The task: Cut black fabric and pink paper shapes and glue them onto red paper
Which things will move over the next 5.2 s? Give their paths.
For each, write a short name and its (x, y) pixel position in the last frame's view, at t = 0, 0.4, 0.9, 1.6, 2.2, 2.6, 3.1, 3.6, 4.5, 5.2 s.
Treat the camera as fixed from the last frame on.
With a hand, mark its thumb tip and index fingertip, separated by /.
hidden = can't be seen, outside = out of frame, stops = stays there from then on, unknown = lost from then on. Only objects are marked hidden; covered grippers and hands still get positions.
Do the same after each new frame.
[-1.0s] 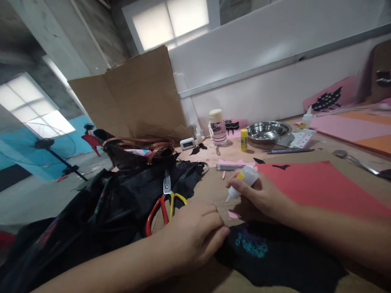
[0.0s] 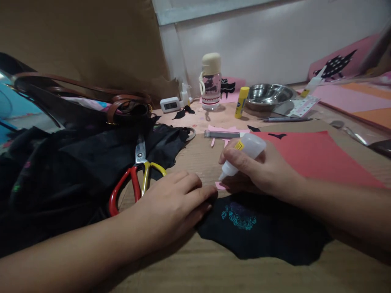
clear glue bottle with yellow label: (243, 155) (238, 156) (243, 149) (242, 152) (243, 154) (241, 156) (235, 150) (240, 151) (239, 159) (239, 163)
left hand: (206, 202)/(217, 192) (208, 204)/(220, 192) (206, 206)/(220, 192) (206, 205)/(215, 197) (206, 205)/(213, 199) (207, 204)/(214, 196) (207, 204)/(212, 199) (207, 204)/(212, 198) (205, 201)/(217, 190) (206, 202)/(217, 191)
right hand: (221, 151)/(229, 166) (213, 159)/(226, 168) (215, 156)/(217, 154) (221, 148)/(233, 147) (220, 147)/(226, 160) (220, 146)/(223, 158) (212, 156)/(210, 146) (216, 156)/(230, 148) (213, 159)/(231, 172) (208, 168)/(228, 179)

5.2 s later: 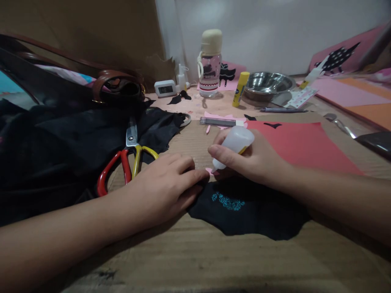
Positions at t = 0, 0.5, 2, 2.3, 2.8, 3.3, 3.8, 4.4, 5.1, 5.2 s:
clear glue bottle with yellow label: (233, 146) (234, 141) (230, 130) (231, 137) (237, 139) (238, 139) (239, 141) (236, 143) stops
right hand: (202, 149)/(221, 162) (208, 137)/(223, 156) (211, 135)/(210, 122) (209, 141)/(227, 133) (211, 138)/(214, 146) (208, 143)/(224, 137) (206, 146)/(227, 136) (205, 144)/(226, 153) stops

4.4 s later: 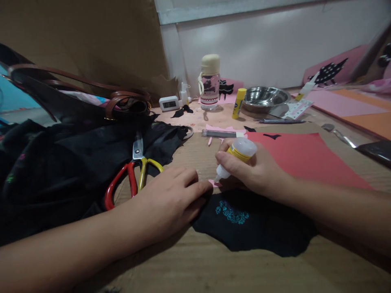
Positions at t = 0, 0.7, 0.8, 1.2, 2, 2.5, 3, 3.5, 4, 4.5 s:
clear glue bottle with yellow label: (236, 157) (234, 159) (234, 158) (233, 158) (229, 147) (238, 153) (240, 154) (237, 155) (235, 158) (227, 148)
right hand: (208, 158)/(227, 166) (207, 158)/(227, 166) (206, 157)/(227, 167) (205, 157)/(224, 166) (212, 155)/(210, 141) (213, 154)/(226, 155) (215, 152)/(224, 163) (212, 152)/(227, 164) (205, 163)/(225, 166) (209, 155)/(209, 141)

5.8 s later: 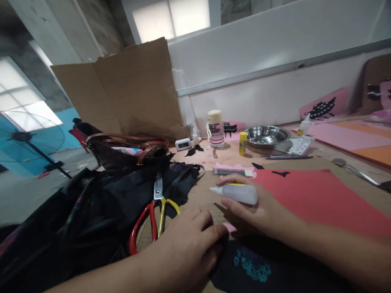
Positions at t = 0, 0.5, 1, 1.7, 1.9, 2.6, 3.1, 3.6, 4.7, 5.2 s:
clear glue bottle with yellow label: (237, 193) (244, 198) (242, 196) (239, 194) (242, 193) (242, 198) (239, 201) (238, 201) (242, 207) (241, 205)
right hand: (221, 201)/(219, 188) (223, 197)/(235, 195) (221, 194)/(231, 203) (221, 198)/(223, 195) (223, 195)/(225, 195) (222, 195)/(237, 209) (218, 199)/(235, 212) (217, 200)/(235, 212) (221, 206)/(233, 218) (221, 207)/(234, 219)

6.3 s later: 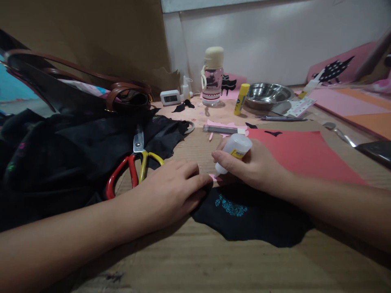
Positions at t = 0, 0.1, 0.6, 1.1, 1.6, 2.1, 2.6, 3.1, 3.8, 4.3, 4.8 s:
right hand: (209, 155)/(227, 165) (209, 155)/(227, 166) (208, 155)/(225, 166) (208, 157)/(222, 167) (207, 157)/(220, 168) (213, 148)/(225, 158) (207, 162)/(219, 169) (207, 160)/(222, 170) (210, 160)/(228, 171) (212, 162)/(231, 172) (208, 159)/(221, 169)

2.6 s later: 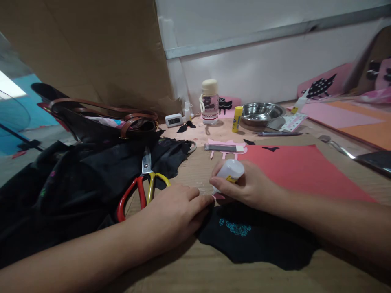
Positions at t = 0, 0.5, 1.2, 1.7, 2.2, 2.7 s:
clear glue bottle with yellow label: (228, 175) (230, 173) (232, 174) (234, 176) (231, 175) (235, 169)
right hand: (208, 182)/(221, 188) (207, 180)/(223, 189) (211, 180)/(228, 189) (212, 181)/(231, 190) (209, 179)/(222, 188) (215, 167)/(226, 177)

